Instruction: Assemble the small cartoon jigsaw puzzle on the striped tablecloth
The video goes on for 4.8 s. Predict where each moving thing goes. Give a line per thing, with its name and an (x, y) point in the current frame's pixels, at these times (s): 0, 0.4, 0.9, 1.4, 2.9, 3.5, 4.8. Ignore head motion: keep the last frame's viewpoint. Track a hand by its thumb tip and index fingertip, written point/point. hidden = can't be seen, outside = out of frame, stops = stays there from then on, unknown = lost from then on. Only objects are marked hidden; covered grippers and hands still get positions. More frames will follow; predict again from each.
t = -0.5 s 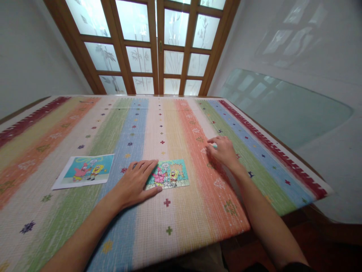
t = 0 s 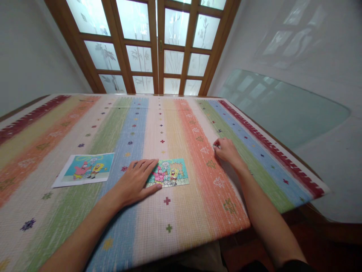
small turquoise jigsaw piece: (215, 147) (193, 151) (181, 166) (182, 167) (180, 169) (179, 167) (179, 170)
right hand: (215, 146)/(213, 147) (195, 152)/(191, 151) (182, 169)/(181, 171) (183, 169)/(182, 170) (181, 172)/(182, 171) (178, 169)/(182, 172) (216, 140)/(216, 140)

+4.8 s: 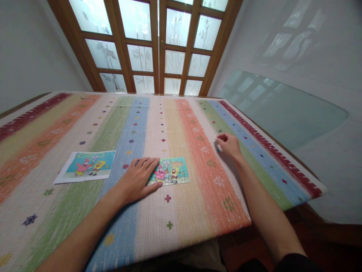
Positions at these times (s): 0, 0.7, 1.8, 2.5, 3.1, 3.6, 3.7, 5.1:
small turquoise jigsaw piece: (217, 141) (180, 160) (177, 162) stops
right hand: (216, 140)/(216, 139) (179, 158)/(179, 158) (177, 162)/(177, 163) (178, 165)/(176, 165) (177, 165)/(176, 165) (178, 164)/(176, 165) (177, 164)/(176, 165) (215, 150)/(215, 150)

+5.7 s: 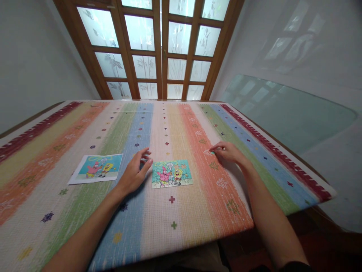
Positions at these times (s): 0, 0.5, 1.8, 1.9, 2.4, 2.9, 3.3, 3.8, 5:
small turquoise jigsaw piece: (212, 151) (212, 153) (182, 162) (181, 161) (179, 164) (178, 166) (178, 166) (178, 166) hidden
left hand: (151, 160)/(150, 150) (146, 161)/(148, 155) (151, 167)/(154, 163) (151, 167)/(155, 164) (153, 168)/(157, 165) stops
right hand: (216, 151)/(211, 152) (213, 154)/(214, 156) (182, 165)/(181, 163) (182, 165)/(179, 163) (181, 168)/(178, 165) (177, 170)/(179, 168) (177, 171)/(178, 168) (177, 180)/(174, 172) (178, 178)/(176, 172)

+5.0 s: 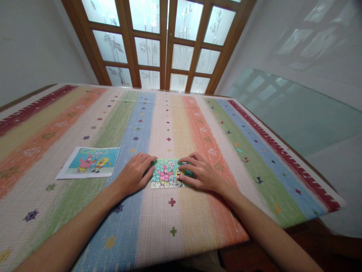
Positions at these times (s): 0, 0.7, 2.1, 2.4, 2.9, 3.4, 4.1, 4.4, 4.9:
small turquoise jigsaw piece: (239, 150) (239, 150) (234, 149) (233, 148) (237, 151) (222, 151) (193, 162) stops
left hand: (154, 167)/(157, 162) (157, 172)/(160, 158) (155, 179)/(160, 159) stops
right hand: (180, 178)/(178, 171) (182, 174)/(177, 160) (240, 155)/(230, 150) (236, 153)/(230, 148) (237, 153)/(233, 152) (221, 149)/(220, 149) (194, 163)/(193, 161) (193, 163)/(194, 163) (194, 164)/(193, 166)

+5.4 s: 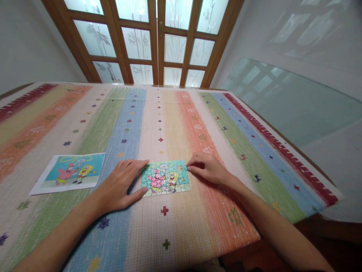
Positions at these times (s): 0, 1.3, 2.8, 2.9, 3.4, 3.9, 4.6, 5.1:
right hand: (188, 168)/(188, 170) (189, 170)/(189, 173) (185, 168)/(183, 171) (186, 168)/(183, 170) (184, 173)/(179, 173) (183, 173)/(178, 174) (182, 186)/(176, 164) (183, 191)/(176, 161)

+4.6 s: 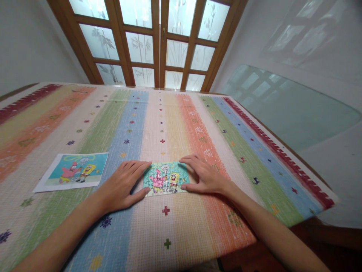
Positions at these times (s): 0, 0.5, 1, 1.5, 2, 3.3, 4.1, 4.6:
left hand: (148, 188)/(154, 165) (148, 186)/(152, 164) (150, 185)/(153, 162) (147, 191)/(149, 161) (150, 191)/(151, 160) (152, 187)/(154, 164) (144, 179)/(151, 168) (147, 179)/(151, 171)
right hand: (183, 187)/(178, 165) (184, 192)/(177, 162) (184, 191)/(178, 159) (188, 191)/(181, 158) (187, 190)/(180, 160) (183, 186)/(176, 167) (188, 181)/(184, 171) (186, 181)/(182, 171)

